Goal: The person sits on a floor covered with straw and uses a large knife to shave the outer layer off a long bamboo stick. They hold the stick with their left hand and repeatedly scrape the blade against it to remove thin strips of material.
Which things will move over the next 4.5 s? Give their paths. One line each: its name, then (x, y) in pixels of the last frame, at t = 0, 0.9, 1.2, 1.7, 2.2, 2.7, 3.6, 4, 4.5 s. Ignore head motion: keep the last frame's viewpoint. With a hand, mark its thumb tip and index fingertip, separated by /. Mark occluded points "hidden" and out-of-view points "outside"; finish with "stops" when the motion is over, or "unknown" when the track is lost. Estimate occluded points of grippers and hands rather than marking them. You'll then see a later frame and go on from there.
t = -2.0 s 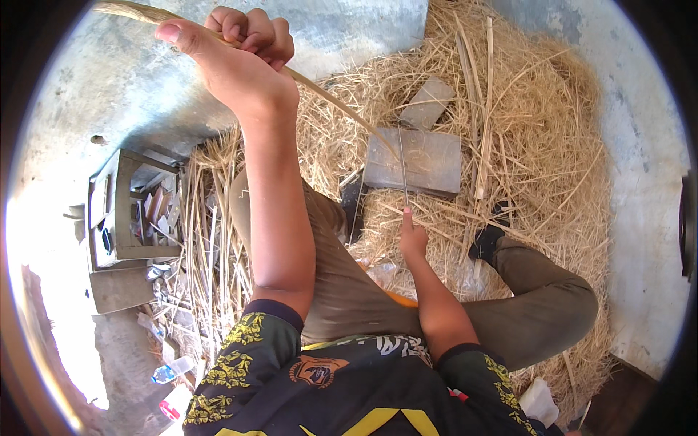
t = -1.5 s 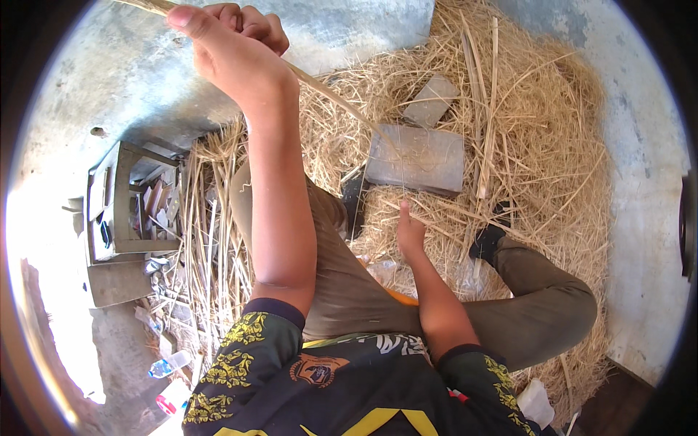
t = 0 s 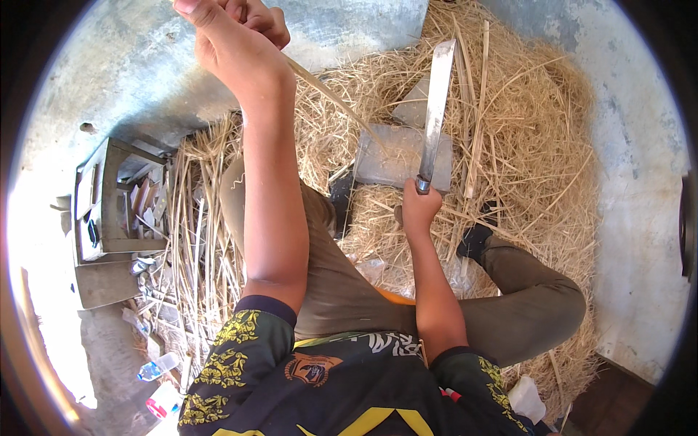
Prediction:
long thin bamboo stick: (299, 71) (304, 58) (307, 21) (329, 21) (387, 31) (354, 38) (446, 89) (448, 94) (192, 64)
large knife with wooden handle: (433, 133) (457, 114) (470, 66) (405, 70) (454, 84) (440, 88) (472, 126) (482, 119) (496, 123)
left hand: (170, 8)/(245, 17) outside/(289, 6) (419, 17)/(403, 6) (389, 29)/(392, 28) (465, 58)/(459, 63) (431, 58)/(426, 50) (495, 154)/(486, 143) (503, 149)/(495, 128) (101, 61)/(224, 85)
right hand: (410, 179)/(410, 193) (426, 165)/(425, 180) (437, 161)/(441, 183) (455, 198)/(461, 174) (509, 224)/(519, 191) (518, 231)/(518, 191) (503, 214)/(465, 288) (503, 215)/(459, 275) (501, 203)/(453, 244)

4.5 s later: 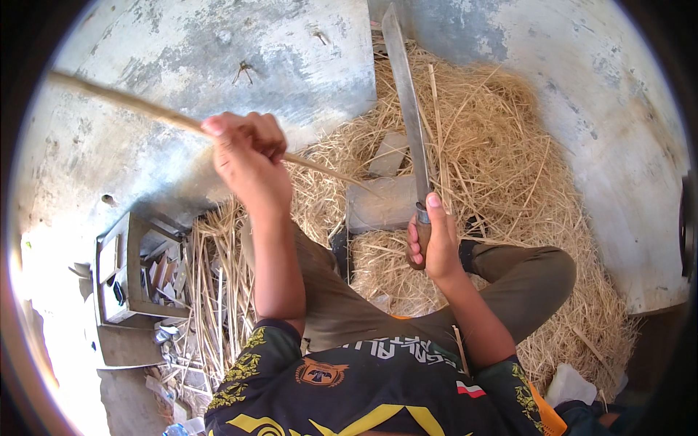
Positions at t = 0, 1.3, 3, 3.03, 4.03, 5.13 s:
long thin bamboo stick: (240, 138) (281, 145) (274, 135) (274, 136) (269, 140) (267, 140)
large knife with wooden handle: (414, 142) (348, 169) (340, 175) (338, 174) (352, 191) (351, 200)
left hand: (204, 129)/(251, 150) (244, 148)/(295, 161) (255, 137)/(289, 154) (257, 139)/(291, 156) (248, 138)/(285, 156) (239, 140)/(279, 154)
right hand: (437, 193)/(417, 238) (372, 215)/(376, 256) (358, 213)/(370, 250) (358, 215)/(370, 250) (364, 222)/(373, 257) (366, 229)/(373, 256)

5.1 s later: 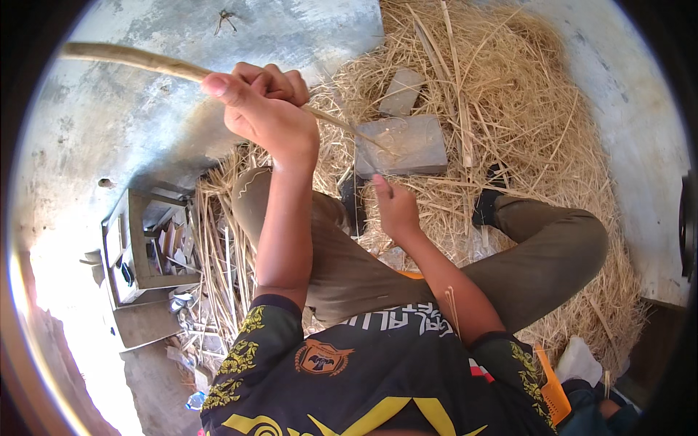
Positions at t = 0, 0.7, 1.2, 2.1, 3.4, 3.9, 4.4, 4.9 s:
long thin bamboo stick: (234, 84) (246, 82) (242, 84) (238, 90) (242, 83) (244, 81) stops
large knife with wooden handle: (360, 144) (361, 134) (378, 146) (361, 142) (365, 143) (366, 146) (368, 149) (374, 153)
left hand: (193, 91)/(256, 99) (189, 81)/(249, 94) (191, 81)/(252, 94) (191, 79)/(243, 93) (202, 79)/(261, 94) (207, 75)/(265, 93) stops

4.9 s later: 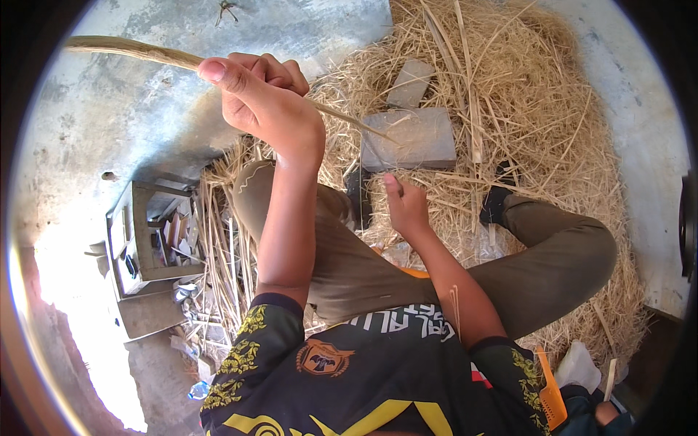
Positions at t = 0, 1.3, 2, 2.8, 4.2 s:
long thin bamboo stick: (240, 75) (244, 75) (251, 78) (259, 63) (255, 72)
large knife with wooden handle: (380, 147) (400, 159) (392, 148) (361, 128) (355, 134)
left hand: (197, 70)/(256, 89) (192, 65)/(258, 84) (191, 63)/(249, 84) (205, 38)/(258, 63) (218, 52)/(257, 82)
right hand: (386, 172)/(396, 203) (397, 186)/(403, 210) (394, 195)/(396, 200) (373, 185)/(377, 193) (378, 189)/(384, 197)

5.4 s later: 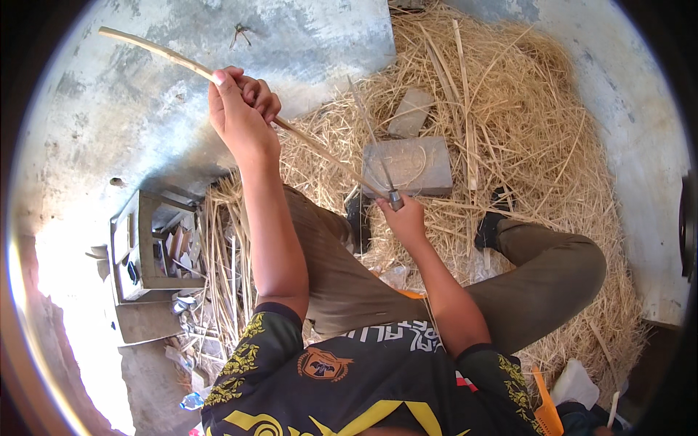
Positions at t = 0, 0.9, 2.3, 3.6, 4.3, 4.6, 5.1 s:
long thin bamboo stick: (273, 118) (426, 95) (254, 74) (556, 173) (430, 229) (341, 143) (248, 122)
large knife with wooden handle: (381, 160) (416, 122) (442, 180) (477, 151) (444, 182) (436, 136) (468, 147)
left hand: (216, 72)/(243, 70) (373, 250)/(391, 223) unknown
right hand: (376, 205)/(389, 203) (394, 177)/(390, 190) (406, 229)/(411, 239) (425, 251)/(430, 274) (413, 264)/(416, 278) (373, 272)/(382, 284) (420, 251)/(418, 268)

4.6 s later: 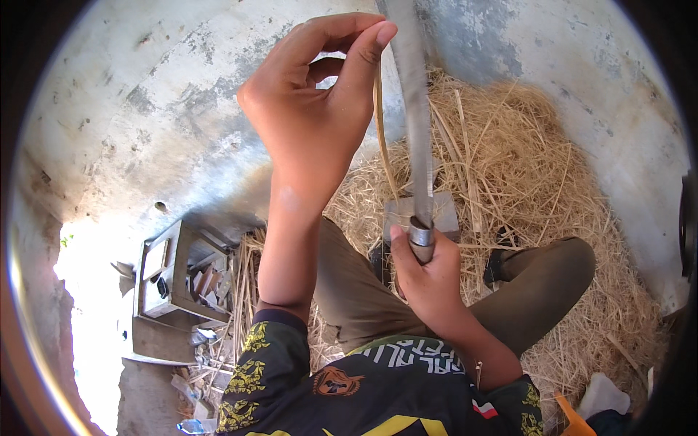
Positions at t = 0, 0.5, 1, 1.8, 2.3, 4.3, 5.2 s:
long thin bamboo stick: (380, 120) (349, 124) (355, 144) (363, 156) (383, 155) (369, 159) (340, 172)
large knife with wooden handle: (421, 153) (441, 159) (485, 154) (446, 178) (428, 204) (443, 196) (425, 180)
left hand: (386, 35)/(373, 21) (341, 15)/(331, 9) outside (345, 77)/(338, 58) (380, 72)/(381, 55) (357, 89)/(369, 74) (275, 106)/(300, 95)
right hand: (392, 235)/(398, 252) (421, 225)/(423, 243) (456, 208)/(459, 228) (411, 252)/(416, 271) (425, 249)/(432, 265) (446, 268)/(458, 285) (456, 229)/(440, 276)

